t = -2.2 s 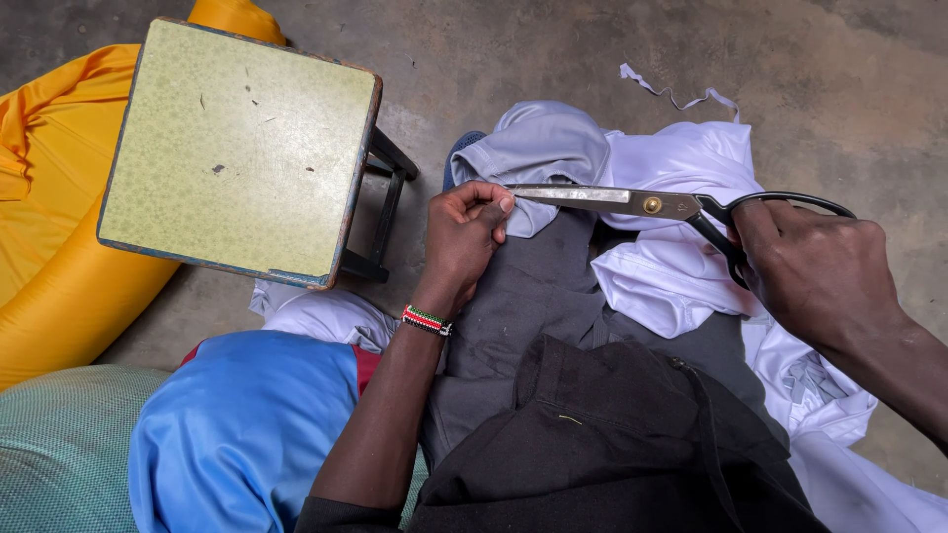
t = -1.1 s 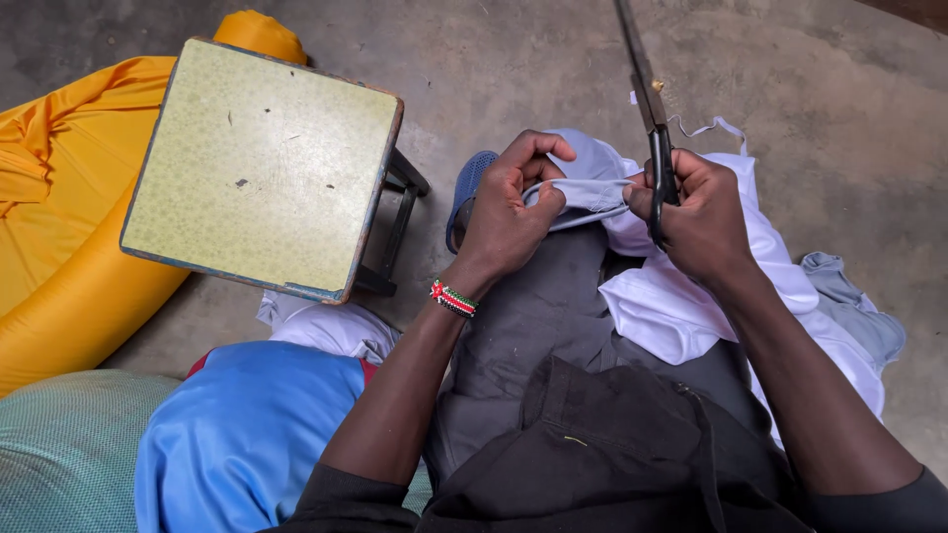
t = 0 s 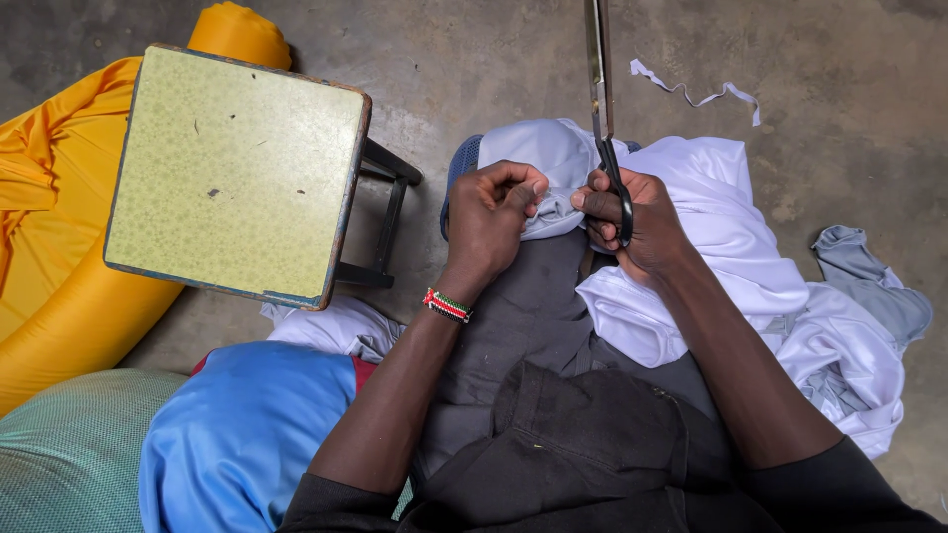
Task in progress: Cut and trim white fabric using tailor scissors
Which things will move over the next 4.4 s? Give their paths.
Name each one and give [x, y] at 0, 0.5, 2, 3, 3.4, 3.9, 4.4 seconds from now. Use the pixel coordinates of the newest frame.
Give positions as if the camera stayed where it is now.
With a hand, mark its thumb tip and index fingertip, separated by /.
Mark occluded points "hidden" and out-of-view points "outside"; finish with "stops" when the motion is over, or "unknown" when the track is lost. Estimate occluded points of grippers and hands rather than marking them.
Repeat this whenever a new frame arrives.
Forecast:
large black-handled tailor scissors: [601, 110] [598, 109] [672, 200] [698, 238] [710, 243] [703, 246] [678, 245]
white garment with grey trim: [659, 222] [649, 224] [645, 240] [647, 252] stops
left hand: [540, 182]/[546, 182] [547, 204]/[550, 189] [539, 191]/[545, 202] [536, 201]/[546, 210] [530, 222]/[541, 214] [513, 226]/[530, 226] [515, 216]/[522, 223]
right hand: [574, 200]/[596, 190] [569, 201]/[591, 193] [694, 286]/[751, 268] [747, 326]/[816, 302] [775, 312]/[809, 304] [800, 311]/[813, 313] [761, 294]/[787, 297]

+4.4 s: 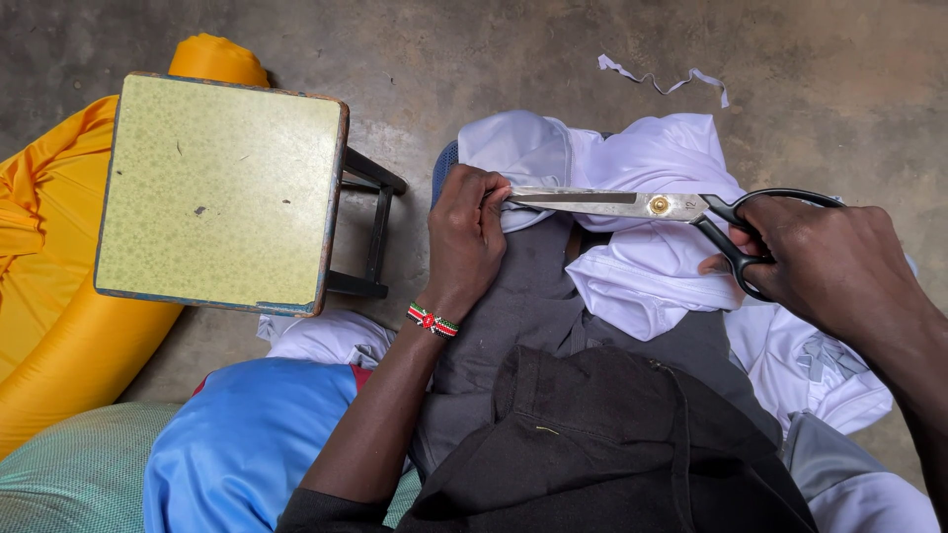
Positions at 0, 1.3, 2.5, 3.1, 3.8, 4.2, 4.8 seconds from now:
large black-handled tailor scissors: [658, 206] [632, 199] [568, 172] [632, 218] [633, 206] [673, 218] [605, 238]
white garment with grey trim: [622, 207] [617, 208] [593, 203] [609, 204] [607, 194] [633, 198] [599, 202]
left hand: [497, 186]/[505, 192] [475, 192]/[487, 202] [513, 209]/[410, 158] [532, 207]/[439, 130] [556, 204]/[461, 110] [601, 219]/[492, 97] [550, 244]/[483, 169]
right hand: [740, 242]/[765, 242] [692, 237]/[736, 234] [584, 251]/[608, 240] [652, 309]/[710, 283] [642, 308]/[698, 279] [674, 327]/[736, 297] [619, 339]/[672, 304]

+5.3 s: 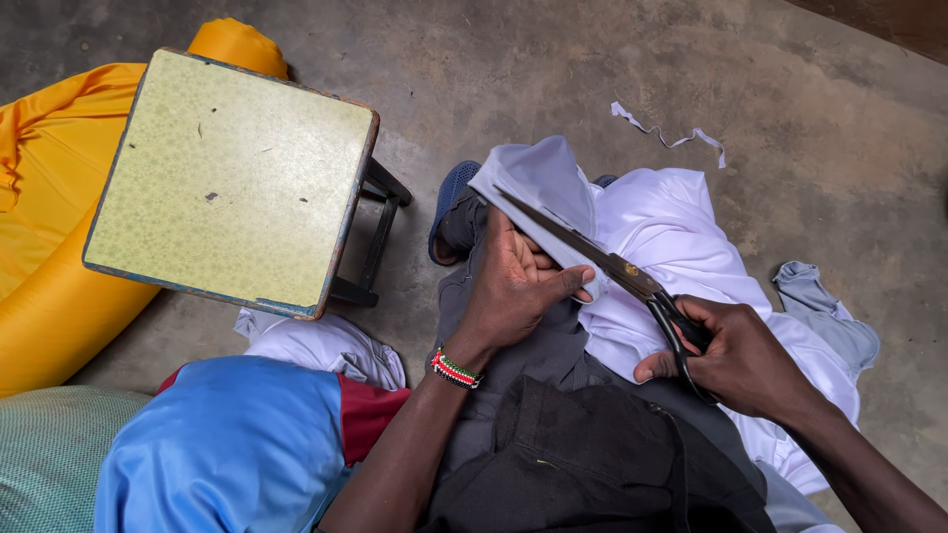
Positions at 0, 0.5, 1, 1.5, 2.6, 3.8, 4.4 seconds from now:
large black-handled tailor scissors: [630, 274] [660, 268] [681, 281] [675, 271] [678, 276] [692, 283] [684, 275]
white garment with grey trim: [630, 240] [657, 241] [661, 244] [661, 241] [670, 240] [679, 242] [683, 237]
left hand: [589, 272]/[541, 203] [607, 250]/[572, 225] [622, 262]/[584, 214] [628, 270]/[597, 237] [634, 258]/[603, 210] [638, 246]/[610, 212] [644, 257]/[609, 224]
right hand: [634, 373]/[699, 349] [645, 378]/[711, 340] [675, 381]/[754, 359] [664, 362]/[745, 345] [662, 374]/[730, 356] [671, 386]/[733, 359] [667, 380]/[742, 354]

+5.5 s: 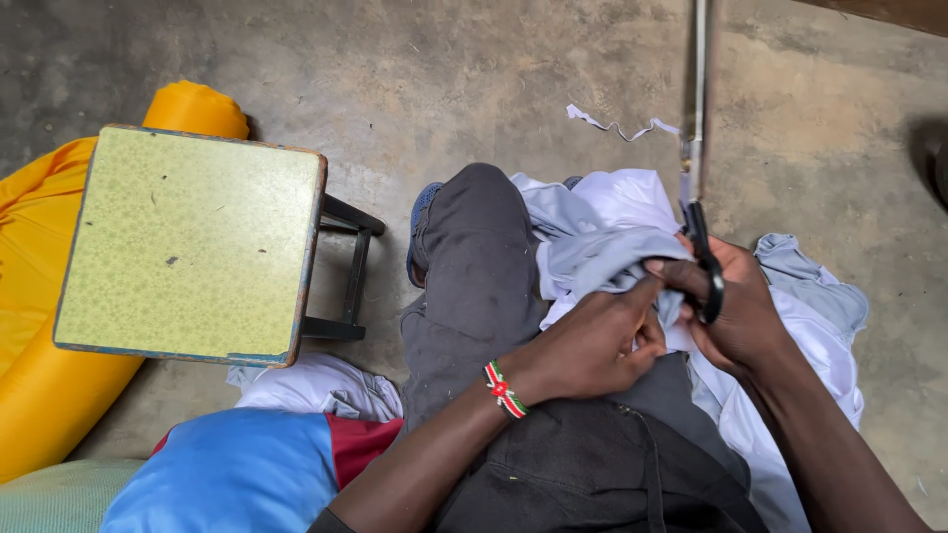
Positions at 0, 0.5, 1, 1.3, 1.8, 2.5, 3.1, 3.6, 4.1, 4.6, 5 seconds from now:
large black-handled tailor scissors: [692, 152] outside [776, 204] [678, 205] [586, 228] [645, 216] [663, 201] [641, 240] [655, 219] [649, 185] [547, 207]
white garment with grey trim: [615, 249] [686, 281] [697, 261] [588, 273] [576, 269] [581, 276] [593, 283] [590, 287] [582, 281] [582, 281] [596, 262]
left hand: [653, 352]/[671, 305] [559, 212]/[564, 208] [634, 172]/[643, 177] [501, 251]/[478, 226] [487, 258]/[471, 224] [464, 244]/[470, 249] [478, 255]/[484, 254] [473, 249]/[479, 254] [413, 236]/[417, 235] [336, 240]/[334, 237] [553, 321]/[544, 325]
right hand: [649, 268]/[669, 254] outside/[942, 288] [908, 243]/outside [656, 289]/[691, 287] [609, 291]/[646, 283] [701, 283]/[756, 247] [745, 230]/[806, 238] [720, 291]/[753, 257] [744, 284]/[790, 246] [685, 269]/[756, 259] [536, 302]/[567, 298]

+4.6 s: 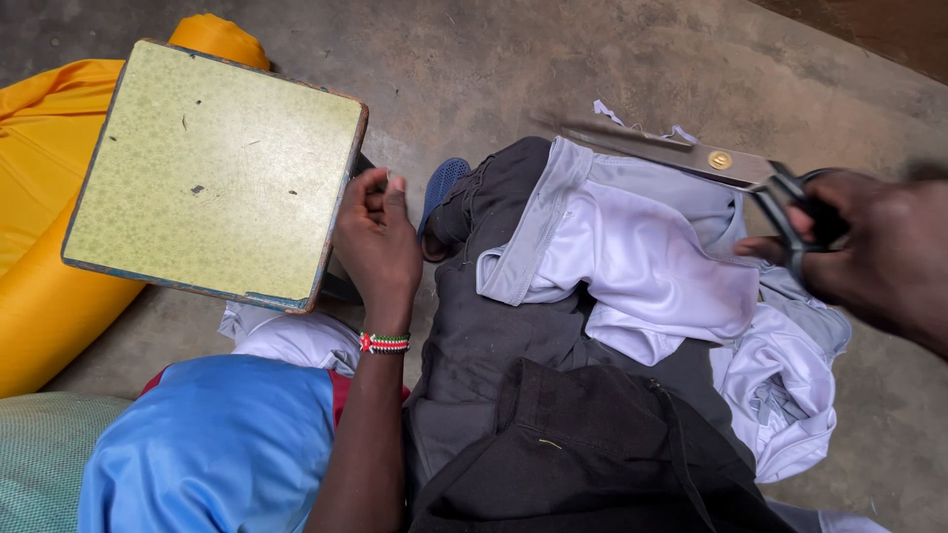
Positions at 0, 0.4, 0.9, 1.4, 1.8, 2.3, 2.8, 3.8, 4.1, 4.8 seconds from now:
large black-handled tailor scissors: [720, 161] [621, 168] outside [814, 102] [624, 112] [618, 120] [639, 134] [701, 207] [715, 236] [688, 234]
white garment with grey trim: [637, 244] [656, 231] [763, 260] [676, 266] [617, 259] [612, 255] [624, 263] [640, 261] stops
left hand: [395, 179]/[390, 176] [616, 280]/[605, 284] [702, 174]/[739, 174] [588, 219]/[598, 209] [556, 245]/[582, 217] [550, 215]/[555, 211] [573, 209]/[568, 206] [560, 191]/[565, 198] [558, 209]/[569, 211] [542, 207]/[557, 217]
right hand: [744, 247]/[818, 244] [597, 262]/[626, 262] [922, 264]/outside [763, 220]/[788, 206] [612, 190]/[635, 196] [613, 199]/[633, 202] [631, 209]/[656, 213] [722, 294]/[771, 273] [754, 323]/[797, 296] [786, 290]/[791, 279]

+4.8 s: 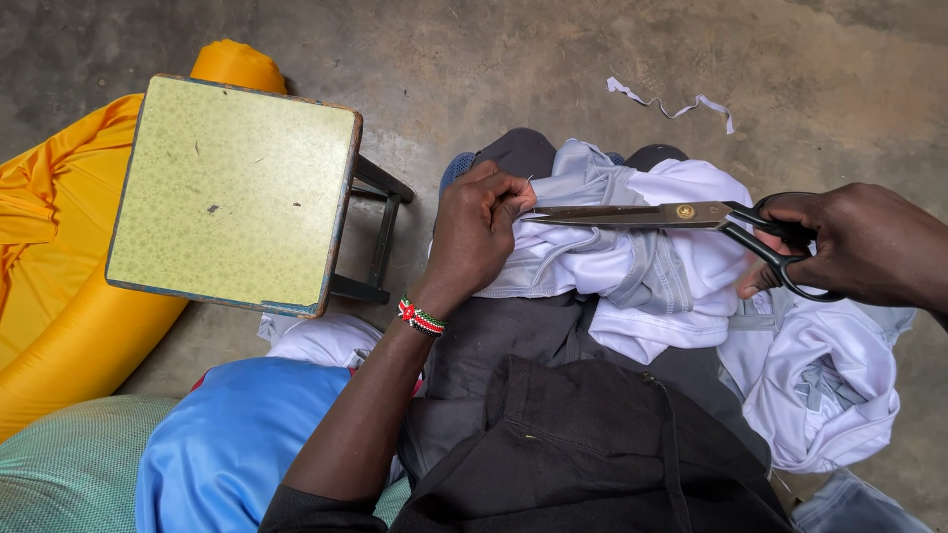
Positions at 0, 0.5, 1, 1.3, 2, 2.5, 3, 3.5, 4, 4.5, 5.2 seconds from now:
large black-handled tailor scissors: [684, 213] [705, 216] [710, 197] [649, 122] [641, 71] [633, 77] [647, 63] [601, 70] [595, 80] [570, 108] [670, 242]
white garment with grey trim: [622, 252] [625, 252] [629, 248] [624, 243] [596, 231] [596, 233] [609, 222] [607, 228] [598, 233] [597, 242] [630, 260]
left hand: [515, 199]/[529, 208] [495, 196]/[510, 201] [503, 176]/[516, 150] [591, 223]/[572, 203] [527, 186]/[545, 154] [544, 159]/[547, 155] [499, 225]/[472, 201] [496, 218]/[505, 199] [518, 217]/[522, 223] [529, 246]/[535, 242] [520, 216]/[521, 221]
right hand: [793, 266]/[797, 254] [754, 302]/[823, 266] [711, 284]/[772, 284] [600, 217]/[630, 219] [618, 185]/[625, 176] [613, 177]/[619, 173] [622, 148]/[628, 151] [584, 160]/[607, 162] [583, 167]/[600, 167] [600, 195]/[605, 184] [711, 302]/[752, 299]

